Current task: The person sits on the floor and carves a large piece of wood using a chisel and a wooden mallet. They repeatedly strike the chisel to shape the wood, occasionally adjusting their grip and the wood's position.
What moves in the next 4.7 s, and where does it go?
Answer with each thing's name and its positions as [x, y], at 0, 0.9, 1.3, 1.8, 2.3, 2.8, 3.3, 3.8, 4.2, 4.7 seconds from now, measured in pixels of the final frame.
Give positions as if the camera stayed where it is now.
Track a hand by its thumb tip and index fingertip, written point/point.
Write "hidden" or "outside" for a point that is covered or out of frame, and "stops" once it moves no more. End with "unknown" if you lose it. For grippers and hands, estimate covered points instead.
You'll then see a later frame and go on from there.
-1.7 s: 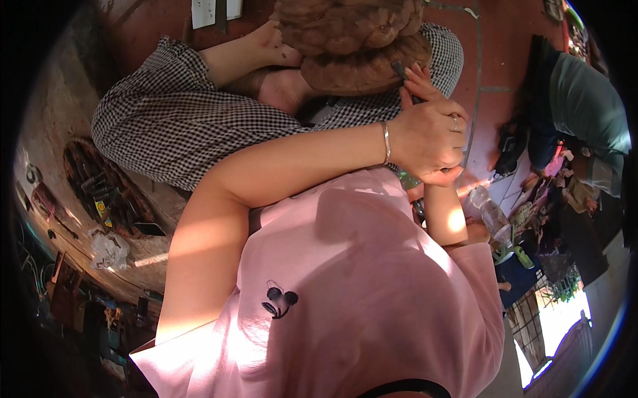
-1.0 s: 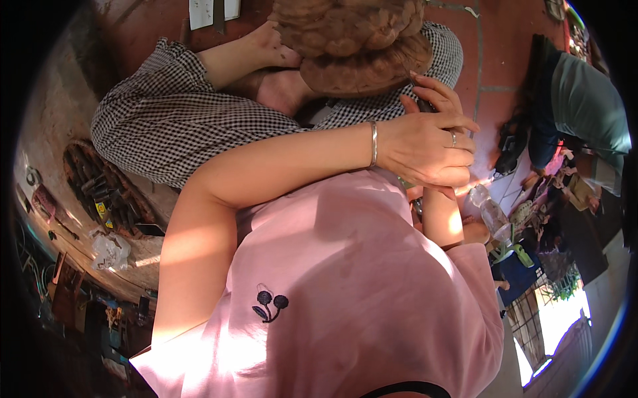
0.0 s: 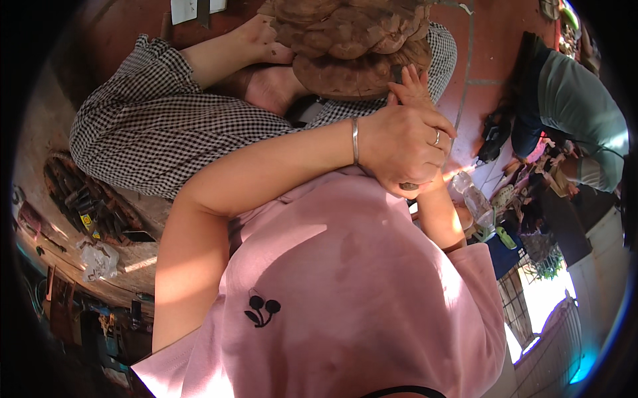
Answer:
flat chisel with dark marked handle: [401, 90] [404, 88] [400, 83] [417, 97] [409, 95] [406, 88] [403, 84] [416, 89] [425, 93] [427, 98]
large carved wooden sculpture: [353, 35] [353, 35] [353, 35] [353, 35] [353, 35] [353, 35] [353, 35] [353, 35] outside outside
left hand: [425, 181]/[429, 161] [432, 173]/[439, 154] [427, 172]/[434, 156] [440, 183]/[456, 162] [440, 181]/[444, 166] [444, 175]/[449, 152] [435, 174]/[442, 154] [432, 167]/[445, 152] [354, 84]/[377, 78] [343, 67]/[371, 64]
right hand: [382, 101]/[385, 81] [392, 102]/[389, 85] [396, 102]/[390, 77] [434, 117]/[429, 95] [399, 111]/[398, 92] [401, 113]/[395, 95] [393, 107]/[396, 89] [413, 85]/[407, 73] [427, 70]/[415, 57] [441, 80]/[422, 65]

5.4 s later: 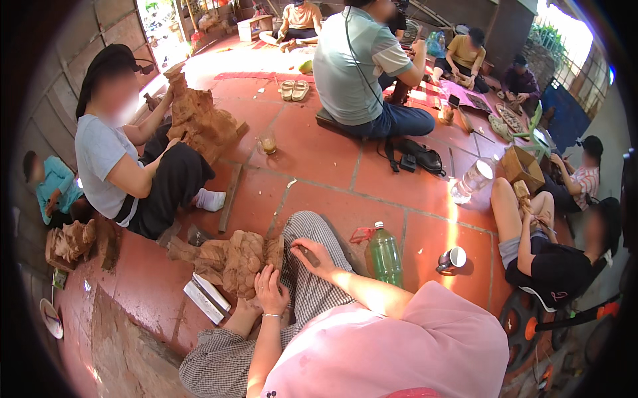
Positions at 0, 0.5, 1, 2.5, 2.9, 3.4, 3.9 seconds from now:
flat chisel with dark marked handle: [308, 255] [307, 252] [305, 253] [314, 241] [293, 256] [288, 262] [288, 263]
large carved wooden sculpture: [237, 262] [236, 264] [237, 258] [221, 260] [224, 271] stops
left hand: [278, 283]/[274, 269] [277, 283]/[272, 266] [280, 287]/[271, 270] [291, 279]/[277, 265] [321, 282]/[317, 266] [327, 266]/[320, 257] [327, 265]/[320, 257]
right hand: [294, 250]/[296, 245] [295, 248]/[296, 245] [291, 249]/[293, 247] [291, 236]/[289, 238] [296, 264]/[290, 254] [301, 270]/[288, 267] [300, 271]/[288, 267]

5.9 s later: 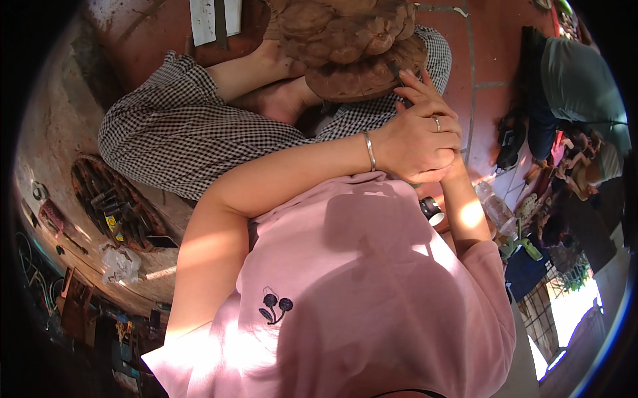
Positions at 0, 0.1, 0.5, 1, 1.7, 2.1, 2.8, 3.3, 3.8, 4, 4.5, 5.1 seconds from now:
flat chisel with dark marked handle: [401, 85] [404, 85] [404, 88] [402, 86] [398, 81] [392, 78] [447, 124] [419, 133] [407, 133] [415, 136] [423, 134] [429, 133]
large carved wooden sculpture: [349, 37] [349, 37] [349, 37] [349, 37] [349, 37] [349, 37] [359, 17] [377, 17] stops
left hand: [443, 171]/[450, 154] [447, 171]/[449, 153] [452, 171]/[458, 151] [452, 167]/[456, 150] [446, 167]/[446, 150] [429, 160]/[426, 144] [382, 90]/[379, 52] [369, 100]/[402, 81] [370, 104]/[401, 83] stops

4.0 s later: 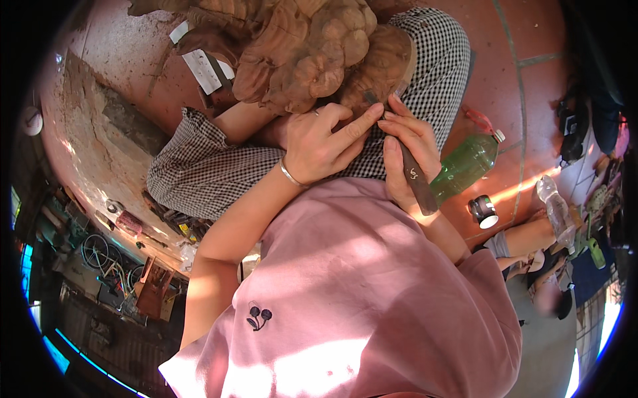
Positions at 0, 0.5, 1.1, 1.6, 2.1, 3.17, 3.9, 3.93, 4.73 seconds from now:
flat chisel with dark marked handle: [407, 164] [418, 161] [424, 160] [417, 160] [413, 149] [398, 135] hidden hidden [437, 41]
chisel with round brown wooden handle: [206, 100] [206, 100] [206, 100] [206, 100] [206, 100] hidden hidden hidden [224, 93]
large carved wooden sculpture: [311, 51] [311, 51] [311, 51] [311, 51] [311, 51] [311, 51] [283, 31] [282, 27] [271, 44]
left hand: [358, 131]/[380, 108] [360, 130]/[380, 104] [361, 131]/[380, 104] [360, 130]/[378, 102] [361, 123]/[375, 93] [363, 126]/[362, 83] [352, 108]/[350, 76] [350, 109]/[347, 77] [224, 82]/[217, 79]
right hand: [385, 136]/[382, 121] [388, 131]/[383, 117] [393, 129]/[388, 118] [386, 125]/[383, 114] [381, 116]/[376, 105] [366, 111]/[367, 94] unknown

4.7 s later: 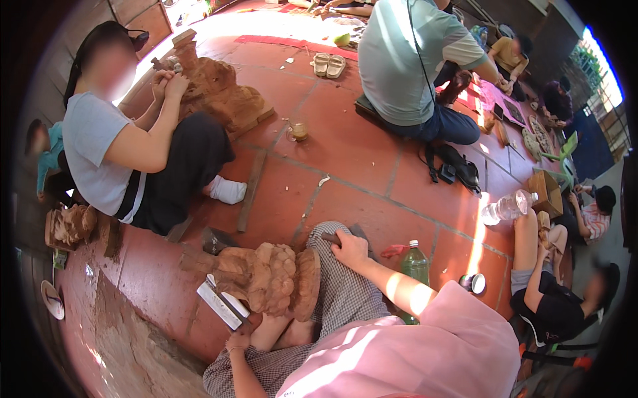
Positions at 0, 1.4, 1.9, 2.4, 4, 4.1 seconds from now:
chisel with round brown wooden handle: [245, 327] hidden [243, 328] [304, 272] [382, 315] [344, 294]
long wooden mallet: [363, 242] [363, 242] [363, 242] [363, 242] [371, 260] [374, 263]
left hand: [243, 324]/[237, 324] [252, 323]/[248, 326] [248, 326]/[247, 331] [317, 270]/[312, 267] [379, 318]/[369, 316] [377, 314]/[367, 312]
right hand: [335, 244]/[340, 239] [331, 241]/[337, 235] [334, 243]/[341, 237] [325, 274]/[321, 261] [383, 281]/[383, 268] [386, 283]/[384, 265]

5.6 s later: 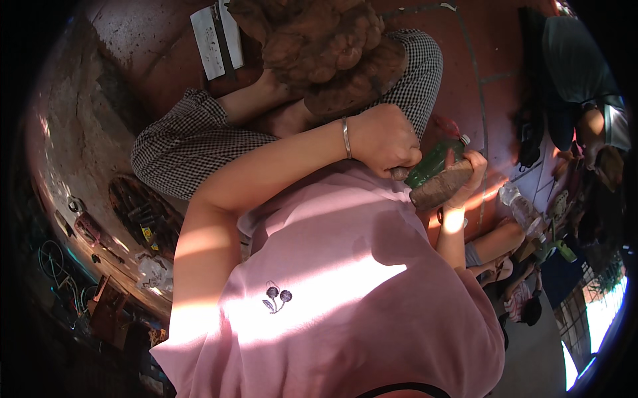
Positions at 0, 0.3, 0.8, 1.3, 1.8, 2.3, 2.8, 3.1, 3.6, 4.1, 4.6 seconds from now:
chisel with round brown wooden handle: [398, 171] [391, 170] [393, 170] [395, 167] [393, 166] [393, 161] [393, 175] [392, 167] [390, 164] stops
long wooden mallet: [445, 184] [441, 202] [437, 179] [437, 179] [437, 183] [451, 197] [449, 192] [454, 199] [450, 198] [448, 200] [451, 203]
left hand: [399, 166]/[397, 158] [391, 169]/[391, 159] [386, 167]/[391, 154] [390, 166]/[395, 156] [390, 165]/[392, 153] [392, 161]/[395, 153] [393, 170]/[396, 161] [390, 167]/[394, 160] [393, 164]/[392, 155] stops
right hand: [448, 152]/[465, 154] [447, 155]/[463, 160] [456, 155]/[467, 157] [455, 154]/[467, 155] [454, 152]/[468, 155] [455, 148]/[470, 150] [459, 149]/[473, 154] [457, 151]/[473, 155] [461, 152]/[475, 152] [462, 151]/[476, 149] [465, 148]/[479, 148]

